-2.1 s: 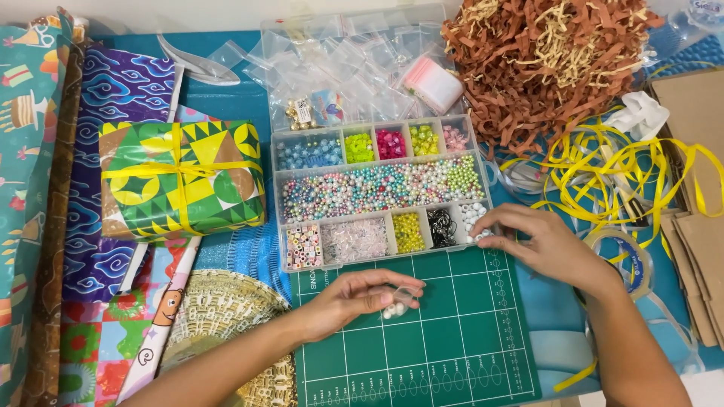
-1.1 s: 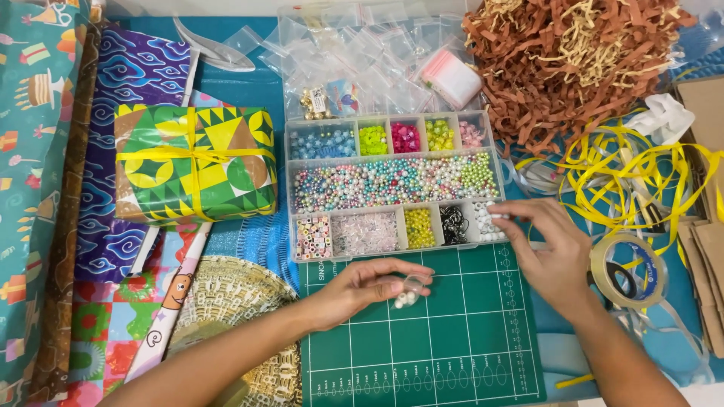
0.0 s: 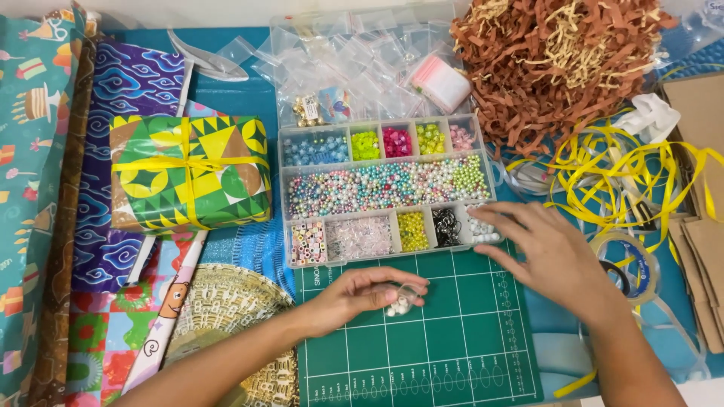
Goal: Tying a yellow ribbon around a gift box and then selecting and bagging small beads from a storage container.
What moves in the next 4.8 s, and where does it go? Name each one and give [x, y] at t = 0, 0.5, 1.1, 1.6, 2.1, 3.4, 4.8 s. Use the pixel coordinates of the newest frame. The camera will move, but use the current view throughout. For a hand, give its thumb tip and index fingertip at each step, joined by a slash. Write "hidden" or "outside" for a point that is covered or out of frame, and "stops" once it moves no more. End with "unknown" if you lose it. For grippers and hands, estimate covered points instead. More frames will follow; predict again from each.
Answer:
right hand: [480, 251]/[470, 215] [472, 253]/[473, 232] [490, 248]/[479, 239] [499, 239]/[485, 235] [420, 290]/[418, 282] [477, 245]/[473, 215] [487, 238]/[476, 229]

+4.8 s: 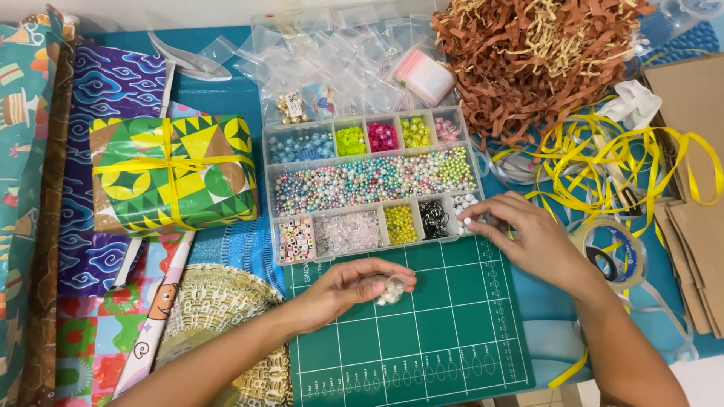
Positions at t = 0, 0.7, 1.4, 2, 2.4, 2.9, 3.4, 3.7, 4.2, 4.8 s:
pinch of white beads: [467, 220] [463, 224] [465, 224] [463, 225] [443, 254] [401, 287] [400, 280] hidden hidden hidden
left hand: [386, 287]/[411, 274] [388, 286]/[411, 272] [386, 289]/[411, 274] [386, 290]/[411, 275] [390, 287]/[411, 270] [392, 292]/[407, 273] [384, 290]/[405, 273] [381, 287]/[405, 276] [399, 310]/[413, 284] [404, 309]/[403, 289]
right hand: [474, 228]/[464, 220] [468, 227]/[460, 221] [473, 231]/[462, 226] [471, 228]/[463, 228] [441, 257]/[436, 252] [407, 286]/[395, 278] [405, 292]/[395, 271] [403, 294]/[401, 282] [412, 288]/[416, 265] [417, 286]/[427, 266]

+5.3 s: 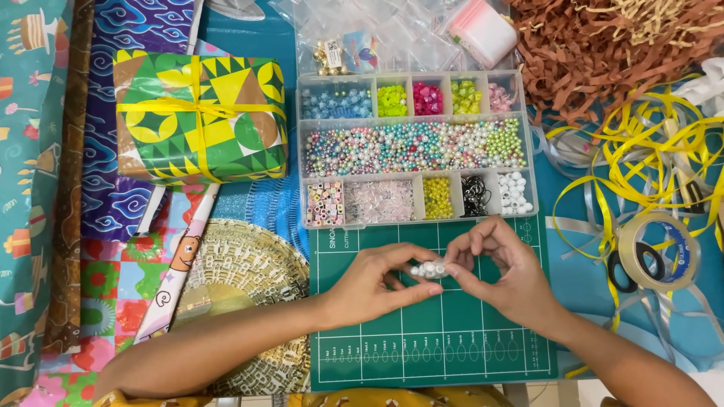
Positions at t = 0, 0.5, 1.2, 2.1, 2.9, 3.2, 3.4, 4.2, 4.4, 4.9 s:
small clear zip bag of white beads: [430, 270] [437, 275] [516, 225] hidden [519, 224] stops
small clear zip bag for pink beads: hidden hidden hidden hidden hidden [487, 16] [464, 302] [443, 285] [423, 282] [431, 283]
left hand: [439, 291]/[440, 261] [438, 292]/[433, 271] [441, 327]/[448, 319] unknown
right hand: [450, 271]/[472, 256] [455, 269]/[465, 242] [536, 225]/[534, 213] [478, 270]/[474, 263] [423, 313]/[416, 309] [431, 322]/[424, 322] [517, 312]/[526, 313] [449, 306]/[448, 282] [445, 311]/[430, 282] [445, 297]/[442, 283]

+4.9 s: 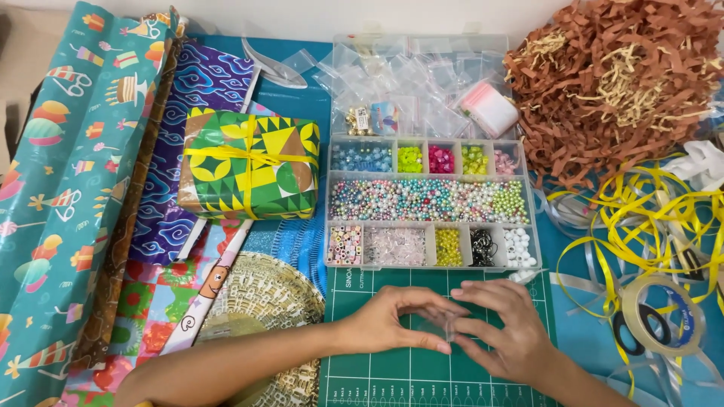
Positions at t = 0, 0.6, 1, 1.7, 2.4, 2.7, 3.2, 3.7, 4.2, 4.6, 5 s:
small clear zip bag for pink beads: [441, 324] [440, 342] [447, 331] [445, 320] [441, 308] [442, 306] [445, 311] [445, 314] [444, 321] stops
left hand: [445, 350]/[464, 311] [449, 362]/[466, 332] [453, 354]/[466, 316] [447, 341]/[462, 311] [442, 317]/[456, 291] [442, 311]/[455, 287] [443, 318]/[458, 288] [440, 316]/[459, 292] [440, 315]/[466, 299] stops
right hand: [454, 340]/[451, 326] [454, 391]/[425, 337] [453, 383]/[425, 321] [453, 332]/[453, 320] [480, 341]/[477, 335] outside/[425, 396] outside/[422, 396] [438, 402]/[425, 391] [548, 168]/[527, 157] [508, 164]/[494, 156] [511, 165]/[493, 158]

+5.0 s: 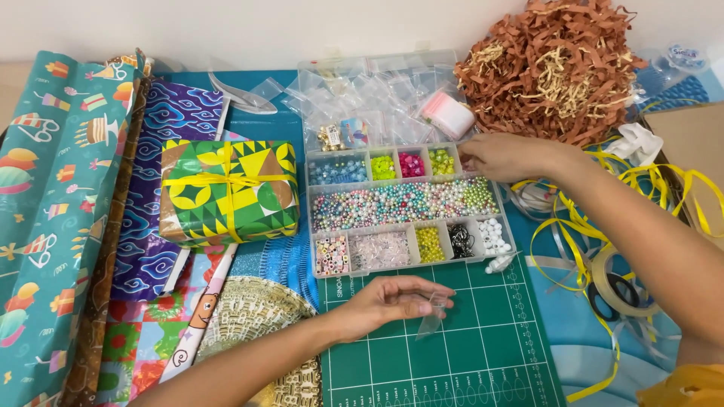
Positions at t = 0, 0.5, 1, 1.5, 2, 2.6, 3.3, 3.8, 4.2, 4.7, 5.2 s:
small clear zip bag for pink beads: [431, 315] [431, 317] [432, 317] [431, 317] [431, 317] [428, 301] [428, 304] [426, 302] [431, 301] stops
left hand: [428, 310]/[449, 290] [427, 312]/[449, 292] [427, 310]/[449, 292] [426, 310]/[448, 292] [426, 313]/[448, 291] [428, 300]/[444, 282] [427, 296]/[442, 282] [423, 294]/[440, 282] [427, 294]/[448, 281] stops
right hand: [474, 163]/[458, 159] [465, 170]/[468, 174] [476, 177]/[466, 175] [470, 170]/[463, 167] [471, 159]/[464, 156] [438, 276]/[431, 270] [447, 286]/[427, 281] [443, 293]/[417, 275] [523, 208]/[507, 193] [492, 173]/[483, 157] [492, 183]/[487, 168]

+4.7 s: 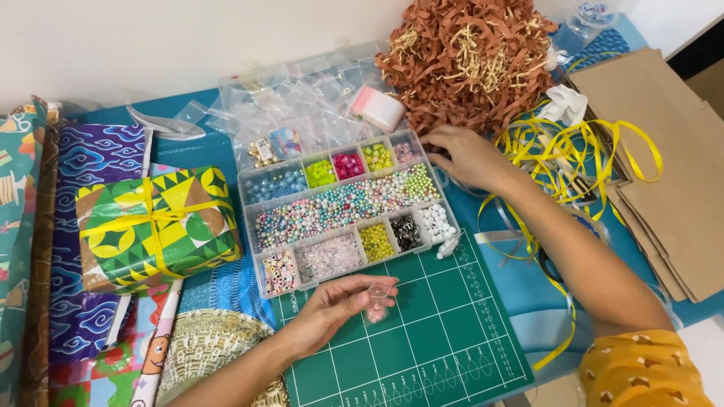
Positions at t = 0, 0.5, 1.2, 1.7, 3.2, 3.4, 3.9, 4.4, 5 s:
right hand: [428, 158]/[418, 143] [431, 168]/[425, 153] [426, 158]/[424, 150] [399, 146]/[396, 140] [406, 164]/[399, 162] [407, 159]/[400, 158] [390, 170]/[387, 160] [380, 281]/[362, 278] [394, 275]/[369, 276]

